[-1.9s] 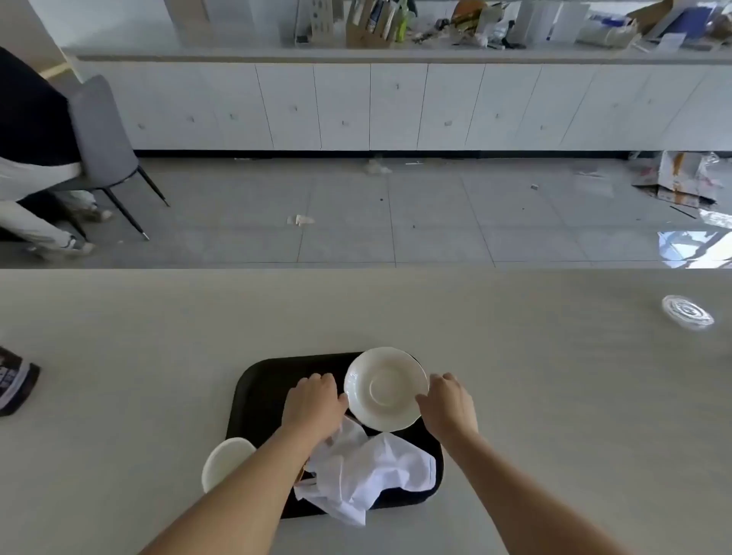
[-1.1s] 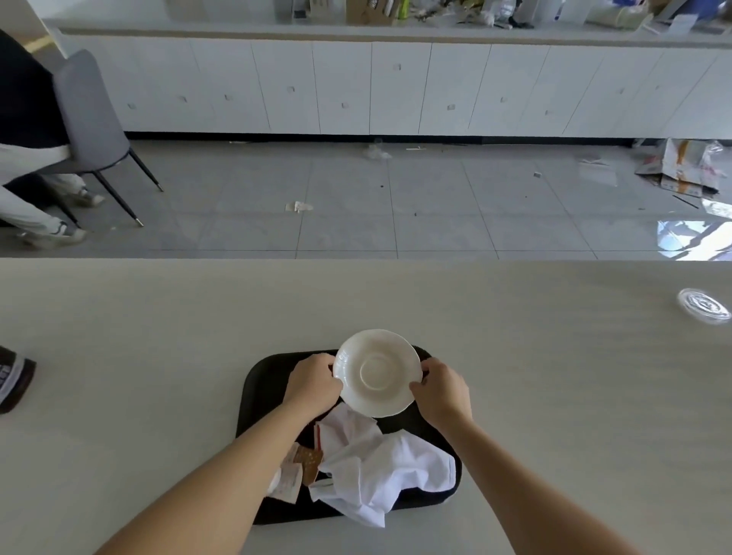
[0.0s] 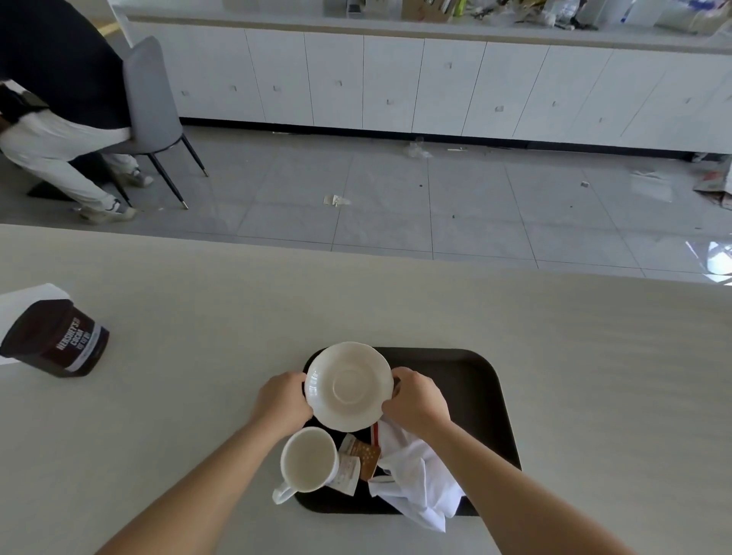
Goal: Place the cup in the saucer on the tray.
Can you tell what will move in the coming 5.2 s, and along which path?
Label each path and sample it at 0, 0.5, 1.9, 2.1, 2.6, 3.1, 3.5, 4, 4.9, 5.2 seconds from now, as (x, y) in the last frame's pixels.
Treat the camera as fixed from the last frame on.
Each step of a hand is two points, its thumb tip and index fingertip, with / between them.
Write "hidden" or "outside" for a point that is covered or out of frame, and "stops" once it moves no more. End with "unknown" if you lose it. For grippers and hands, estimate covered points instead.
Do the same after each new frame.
white cup with handle: (309, 460) (309, 460) (309, 460) (308, 464) (310, 453) (310, 449) (311, 451) (316, 441) (351, 371) (351, 372)
left hand: (300, 404)/(308, 403) (301, 407)/(312, 398) (260, 490)/(279, 474) (270, 494)/(296, 468) (269, 477)/(271, 437) (269, 480)/(270, 444) stops
right hand: (383, 406)/(381, 386) (373, 406)/(381, 391) (327, 486)/(338, 470) (310, 482)/(342, 429) (301, 489)/(321, 416) (343, 457)/(319, 407) (304, 501)/(329, 506) (335, 476)/(354, 497) (365, 396)/(370, 417) (356, 399)/(364, 403)

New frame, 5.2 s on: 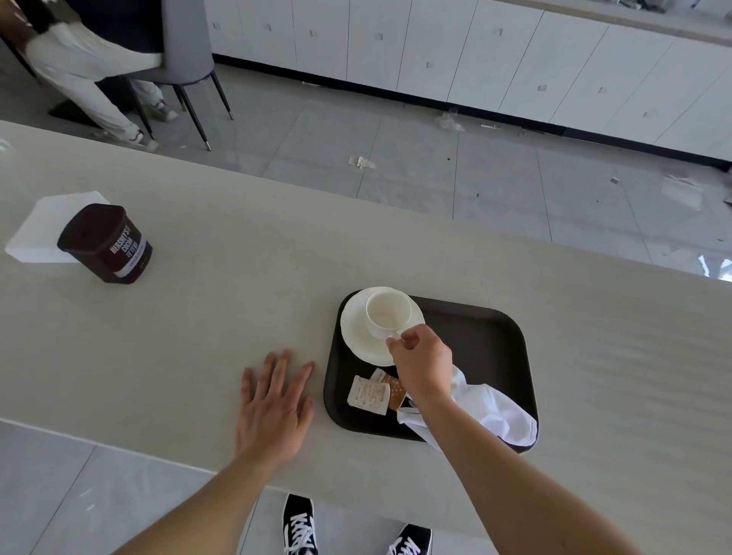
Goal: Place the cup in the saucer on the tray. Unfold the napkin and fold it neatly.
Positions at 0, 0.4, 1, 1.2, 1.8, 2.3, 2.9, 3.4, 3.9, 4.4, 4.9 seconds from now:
white cloth napkin: (483, 410) (483, 410) (483, 410) (483, 410) (458, 404) (520, 403) (700, 409) outside (725, 448) (729, 439) outside
left hand: (304, 398)/(304, 369) (303, 399)/(304, 368) (305, 399)/(304, 368) (306, 399)/(306, 370) (449, 431)/(453, 389) (478, 401)/(471, 361) (684, 379)/(685, 386) (711, 411)/(717, 412) (665, 443)/(647, 430) (638, 433)/(637, 447) (681, 364)/(686, 361)
right hand: (393, 336)/(400, 341) (389, 338)/(396, 346) (373, 340)/(387, 346) (372, 341)/(386, 347) (458, 426)/(465, 385) (531, 391)/(534, 394) (724, 391)/outside outside outside outside outside

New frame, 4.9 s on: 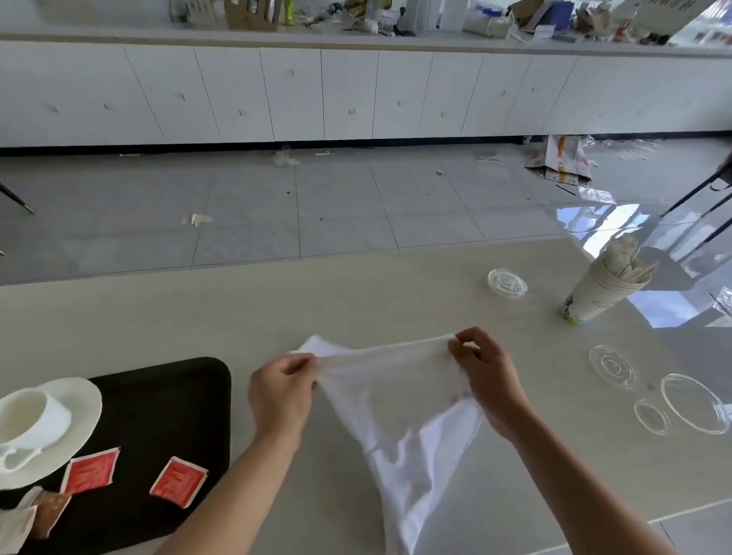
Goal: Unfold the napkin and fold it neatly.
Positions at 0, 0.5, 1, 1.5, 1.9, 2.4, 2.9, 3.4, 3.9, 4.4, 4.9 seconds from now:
white cloth napkin: (403, 421) (382, 395) (380, 385) (385, 389) (377, 385) (376, 397) (387, 398) (390, 406) (375, 424) (371, 403) (369, 376)
left hand: (318, 360)/(320, 356) (328, 402)/(327, 370) (291, 398)/(291, 363) (307, 403)/(303, 406) (286, 387)/(285, 380) (290, 457)/(283, 434) (314, 465)/(304, 423) (281, 469)/(274, 477) (257, 456)/(251, 479) (249, 382)/(242, 404) (266, 332)/(253, 355)
right hand: (450, 342)/(451, 352) (469, 358)/(468, 345) (459, 410)/(446, 374) (454, 425)/(449, 417) (462, 397)/(463, 404) (445, 451)/(443, 419) (455, 461)/(448, 421) (480, 500)/(471, 463) (505, 485)/(507, 485) (477, 368)/(479, 378) (454, 327)/(456, 334)

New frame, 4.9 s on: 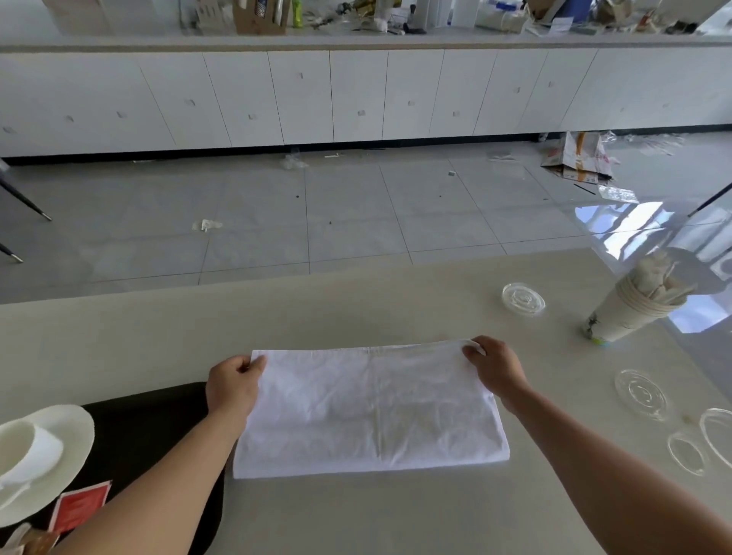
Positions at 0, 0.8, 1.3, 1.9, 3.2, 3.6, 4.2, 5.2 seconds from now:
white cloth napkin: (373, 407) (371, 405) (367, 408) (378, 433) (388, 439) (412, 432) (427, 423) (447, 412)
left hand: (265, 358)/(250, 384) (320, 413)/(311, 378) (324, 430)/(305, 391) (320, 470)/(295, 427) (263, 497)/(262, 470) (305, 470)/(307, 443) (436, 457)/(451, 445) (476, 450)/(471, 432)
right hand: (466, 351)/(467, 360) (376, 402)/(381, 369) (418, 420)/(435, 381) (458, 447)/(472, 402) (375, 440)/(384, 405) (280, 418)/(306, 406) (421, 379)/(419, 383) (491, 388)/(497, 373)

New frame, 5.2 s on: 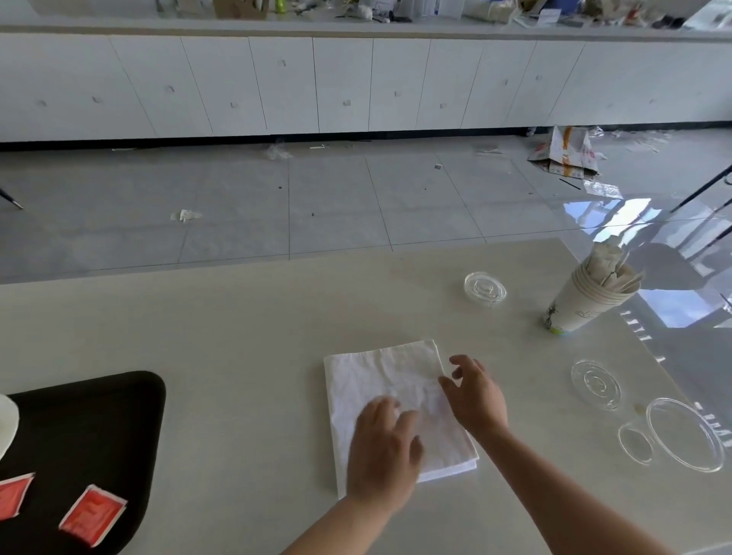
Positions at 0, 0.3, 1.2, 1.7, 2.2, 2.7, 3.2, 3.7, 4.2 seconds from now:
white cloth napkin: (395, 403) (379, 417) (292, 459) (288, 468) (291, 470) (295, 451) (298, 440) (293, 443) (291, 444)
left hand: (417, 441)/(415, 423) (372, 464)/(353, 419) outside/(237, 551) (228, 540)/(233, 544) (219, 514)/(211, 520) (223, 446)/(221, 458) (228, 427)/(224, 434) (274, 457)/(260, 413) (250, 469)/(218, 438)
right hand: (443, 378)/(450, 363) (426, 411)/(432, 394) (349, 539)/(349, 491) (373, 501)/(359, 488) (361, 452)/(359, 455) (351, 402)/(356, 401) (354, 403)/(355, 400) (308, 437)/(322, 390) (312, 440)/(332, 393)

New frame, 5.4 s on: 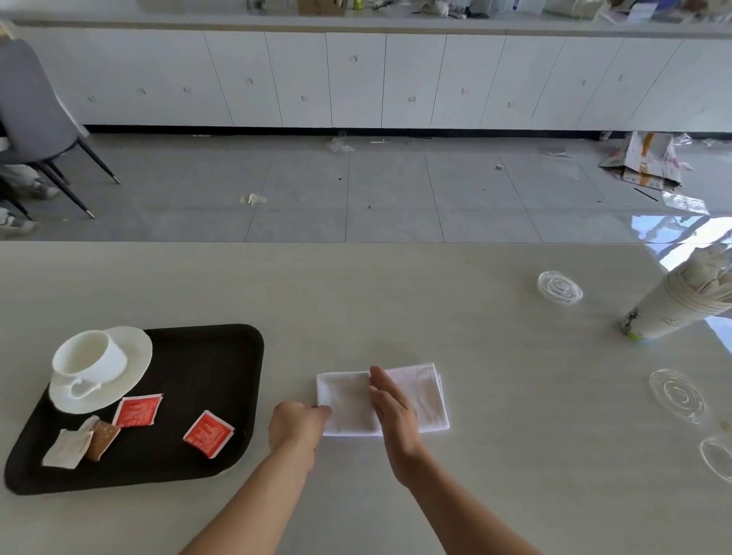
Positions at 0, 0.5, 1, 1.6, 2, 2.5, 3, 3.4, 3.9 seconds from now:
white cloth napkin: (381, 400) (383, 399) (425, 396) (412, 394) (407, 395) (403, 403) (400, 404) (368, 401) (264, 367)
left hand: (327, 412)/(322, 424) (337, 400)/(336, 399) (407, 407)/(414, 398) (451, 462)/(441, 435) (387, 436)/(403, 428) (379, 423)/(381, 417) (375, 427)/(374, 401) (341, 426)/(342, 393) (238, 394)/(238, 362)
right hand: (371, 395)/(372, 373) (437, 407)/(439, 388) (444, 403)/(446, 411) (451, 385)/(449, 386) (433, 395)/(445, 400) (431, 419)/(439, 425) (433, 426)/(435, 436) (399, 420)/(405, 425) (294, 381)/(298, 385)

